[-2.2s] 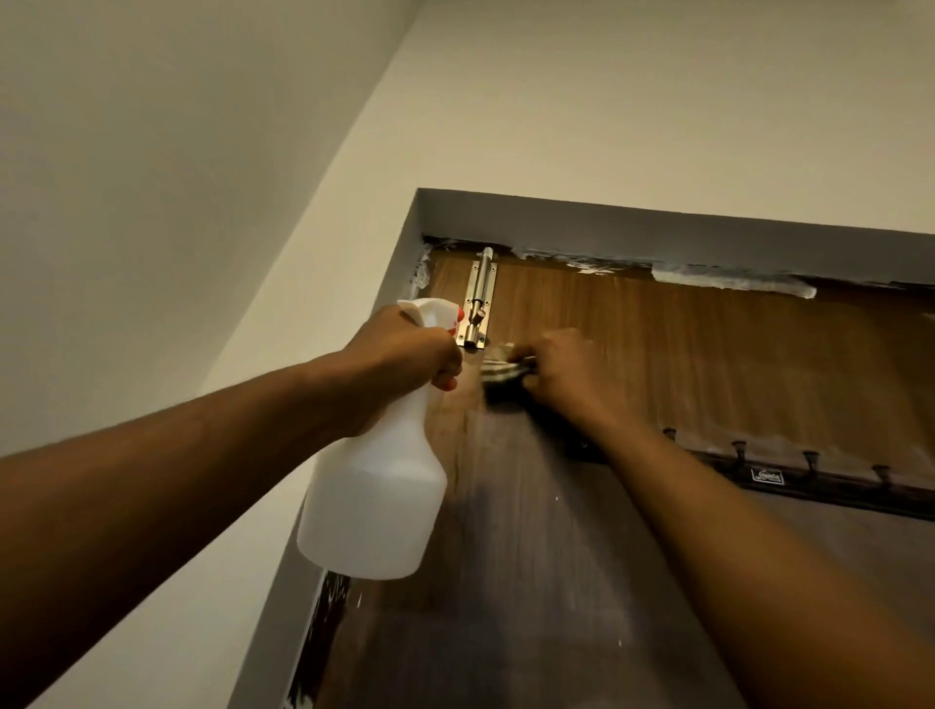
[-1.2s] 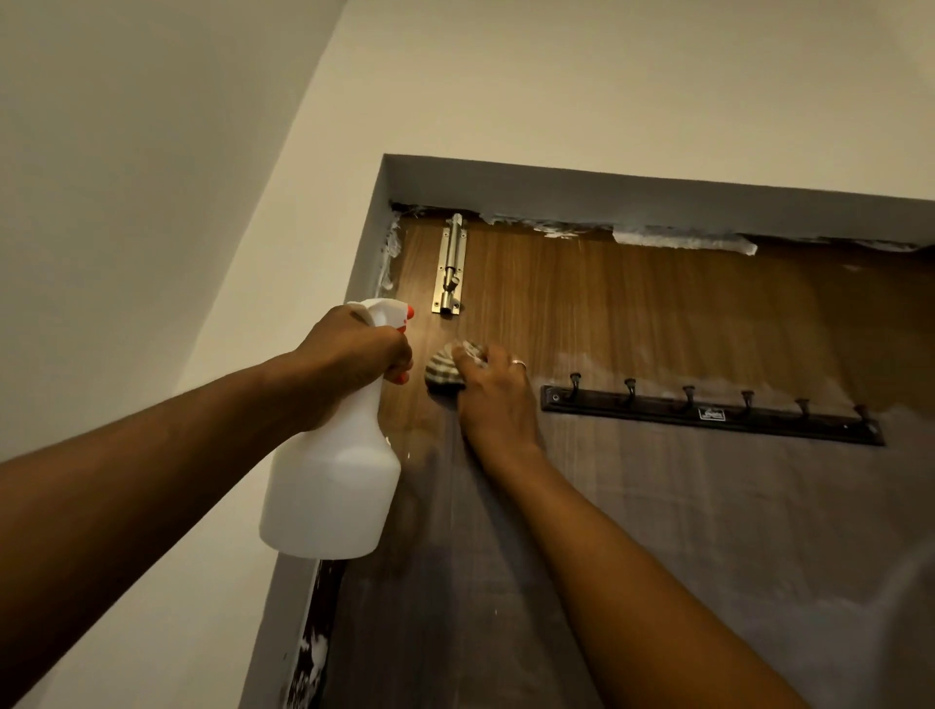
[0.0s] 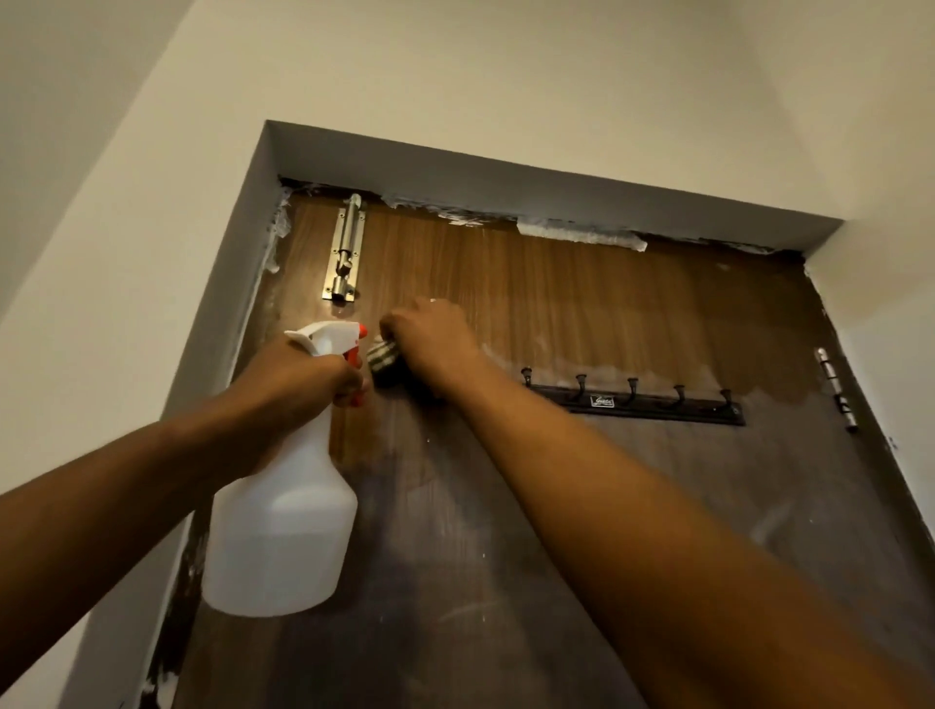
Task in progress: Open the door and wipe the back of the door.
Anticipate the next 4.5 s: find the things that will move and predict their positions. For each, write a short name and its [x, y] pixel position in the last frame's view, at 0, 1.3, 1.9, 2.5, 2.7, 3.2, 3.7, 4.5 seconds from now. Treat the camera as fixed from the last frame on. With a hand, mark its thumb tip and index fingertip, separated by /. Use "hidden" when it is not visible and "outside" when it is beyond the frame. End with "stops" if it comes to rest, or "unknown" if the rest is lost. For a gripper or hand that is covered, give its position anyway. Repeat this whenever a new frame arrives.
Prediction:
white spray bottle with red nozzle: [295, 485] [362, 509] [397, 506] [384, 499] [373, 499] [407, 504] [532, 527] [503, 510]
checkered cloth: [392, 360] [546, 361] [548, 351] [569, 358] [502, 351] [619, 363] [720, 366] [727, 298]
left hand: [362, 388]/[352, 359] [410, 405]/[420, 377] [449, 405]/[452, 381] [435, 399]/[437, 376] [426, 396]/[428, 369] [455, 404]/[454, 380] [585, 434]/[565, 393] [562, 422]/[541, 378]
right hand: [389, 346]/[391, 328] [556, 360]/[538, 350] [535, 352]/[537, 339] [559, 344]/[547, 342] [490, 337]/[487, 330] [624, 345]/[614, 350] [721, 349]/[711, 350] [725, 292]/[742, 272]

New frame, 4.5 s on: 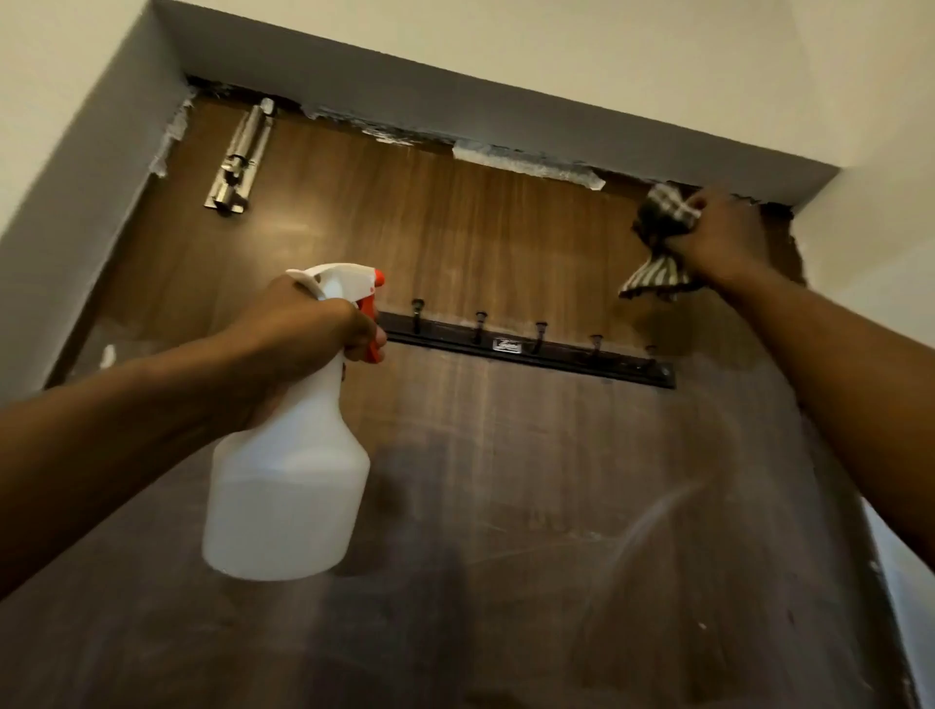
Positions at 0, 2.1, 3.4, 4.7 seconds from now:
white spray bottle with red nozzle: [299, 436] outside [310, 627] [559, 608]
checkered cloth: [662, 241] [212, 406] [460, 388] [704, 470]
left hand: [382, 344]/[383, 298] [38, 452]/[49, 404] [382, 514]/[382, 479] [617, 499]/[578, 453]
right hand: [658, 233]/[682, 211] [192, 426]/[197, 376] [450, 410]/[446, 358] [711, 491]/[701, 457]

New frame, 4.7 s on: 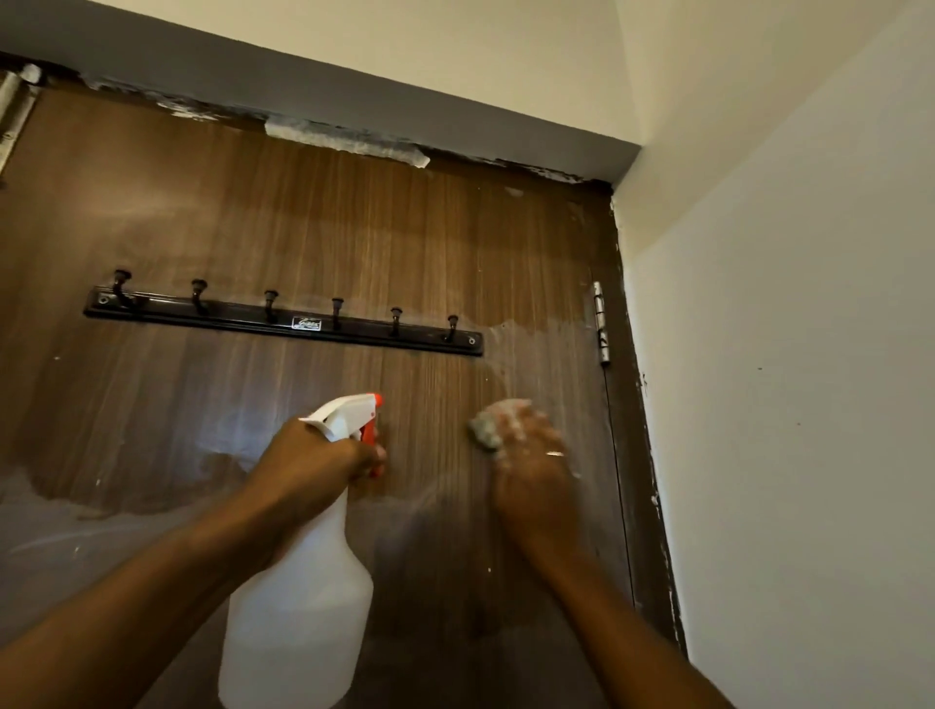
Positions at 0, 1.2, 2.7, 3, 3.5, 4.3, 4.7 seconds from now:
white spray bottle with red nozzle: [310, 567] [471, 531] [484, 659] outside outside outside outside
checkered cloth: [511, 428] [588, 355] [626, 463] [555, 573] [549, 570] [505, 492] [470, 545]
left hand: [375, 460]/[357, 421] [517, 441]/[487, 400] [531, 538]/[502, 488] [532, 606]/[500, 545] [509, 645]/[469, 581] [390, 670]/[350, 600] outside/[217, 628]
right hand: [514, 447]/[511, 417] [569, 354]/[591, 319] [609, 472]/[626, 440] [536, 603]/[533, 557] [537, 599]/[535, 547] [485, 513]/[494, 466] [457, 566]/[465, 516]

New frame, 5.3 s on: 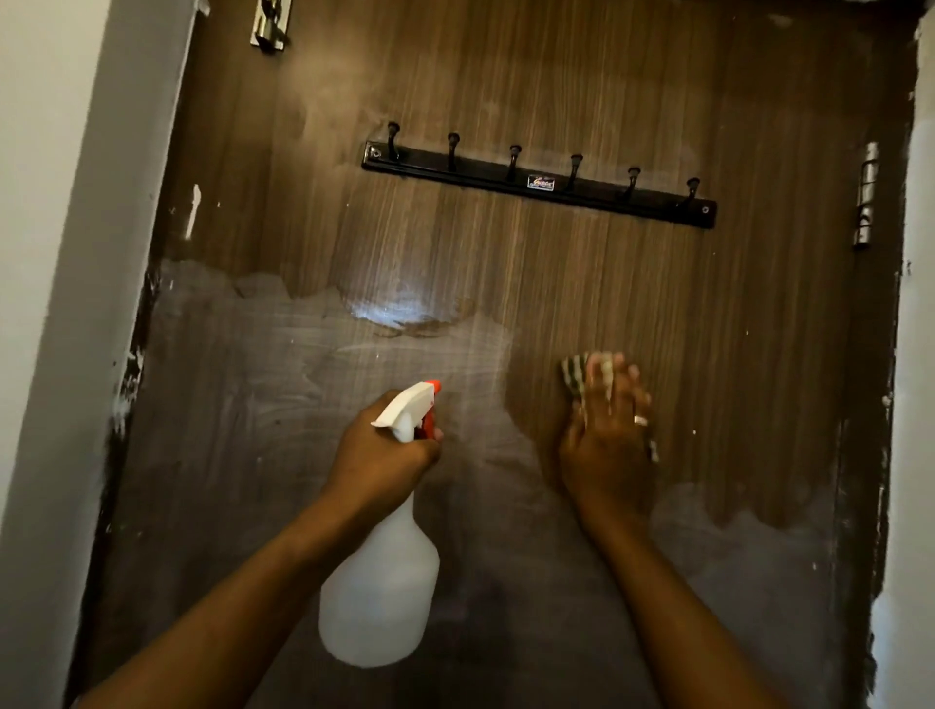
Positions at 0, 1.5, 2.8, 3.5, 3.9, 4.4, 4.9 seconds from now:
white spray bottle with red nozzle: [389, 534] [136, 496] outside [32, 631] [129, 647] [242, 679] [276, 685]
checkered cloth: [600, 392] [344, 407] [235, 368] [245, 463] [341, 429] [420, 444] [476, 446]
left hand: [439, 448]/[427, 390] [199, 406]/[189, 361] [32, 470]/[32, 427] [115, 517]/[114, 465] [203, 542]/[195, 483] [309, 570]/[291, 506] [342, 578]/[327, 512]
right hand: [582, 405]/[597, 364] [338, 424]/[322, 379] [228, 381]/[223, 334] [216, 483]/[215, 437] [323, 445]/[325, 399] [402, 456]/[403, 413] [463, 463]/[465, 416]

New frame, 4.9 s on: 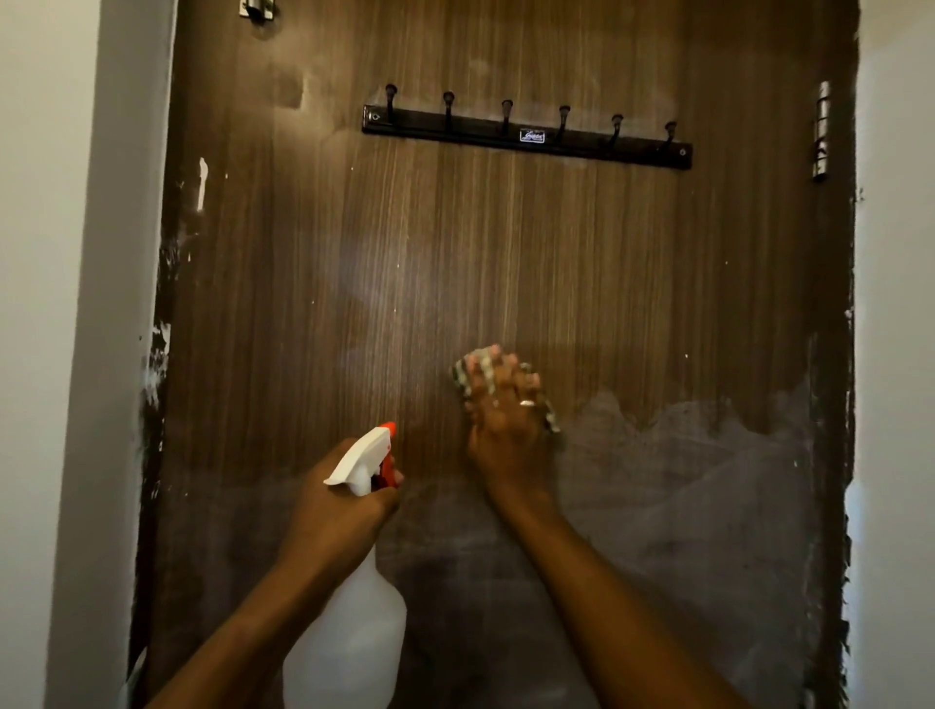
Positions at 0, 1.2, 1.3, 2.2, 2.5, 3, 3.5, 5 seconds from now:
white spray bottle with red nozzle: [354, 588] [588, 619] [604, 633] [677, 697] outside outside outside outside
checkered cloth: [495, 383] [678, 485] [743, 454] [773, 455] [769, 420] [767, 523] [708, 512] [531, 529]
left hand: [398, 495]/[373, 445] [611, 530]/[574, 480] [626, 537]/[583, 489] [691, 591]/[638, 532] [717, 664]/[661, 594] outside/[717, 661] outside/[610, 644] [345, 665]/[314, 613]
right hand: [485, 401]/[483, 356] [676, 499]/[668, 465] [724, 466]/[734, 433] [765, 468]/[766, 433] [748, 441]/[758, 402] [746, 537]/[761, 500] [686, 521]/[695, 484] [514, 540]/[526, 502]

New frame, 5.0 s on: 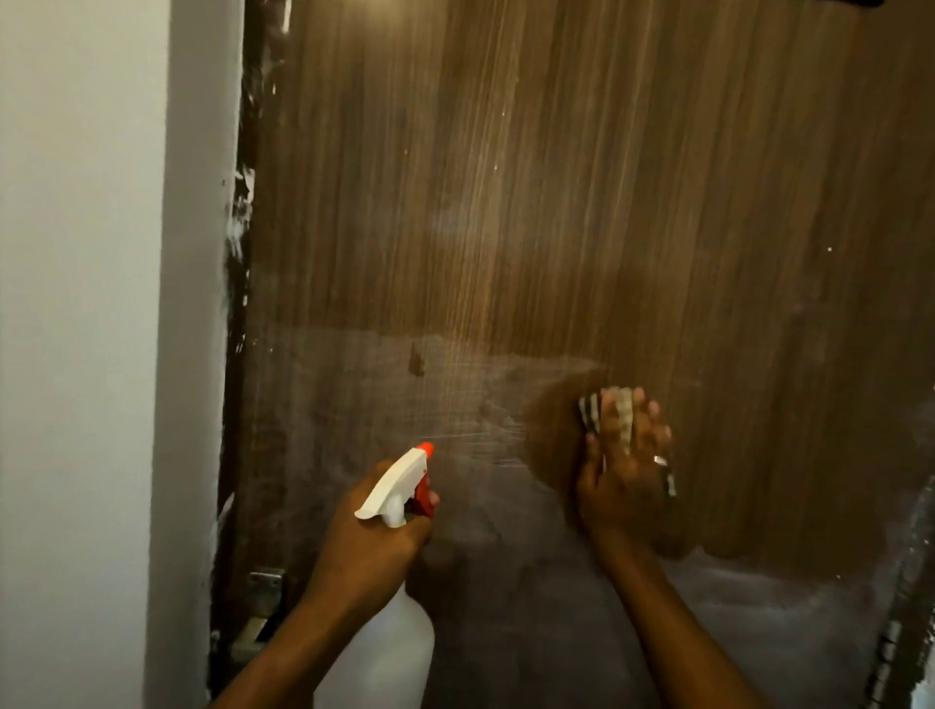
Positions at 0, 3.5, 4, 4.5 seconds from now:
white spray bottle with red nozzle: [386, 602] [255, 707] outside outside
checkered cloth: [619, 424] [407, 539] [469, 550] [530, 562]
left hand: [434, 518]/[399, 471] [326, 623]/[328, 564] [401, 664]/[383, 595] [439, 641]/[416, 579]
right hand: [598, 434]/[617, 395] [381, 561]/[365, 525] unknown

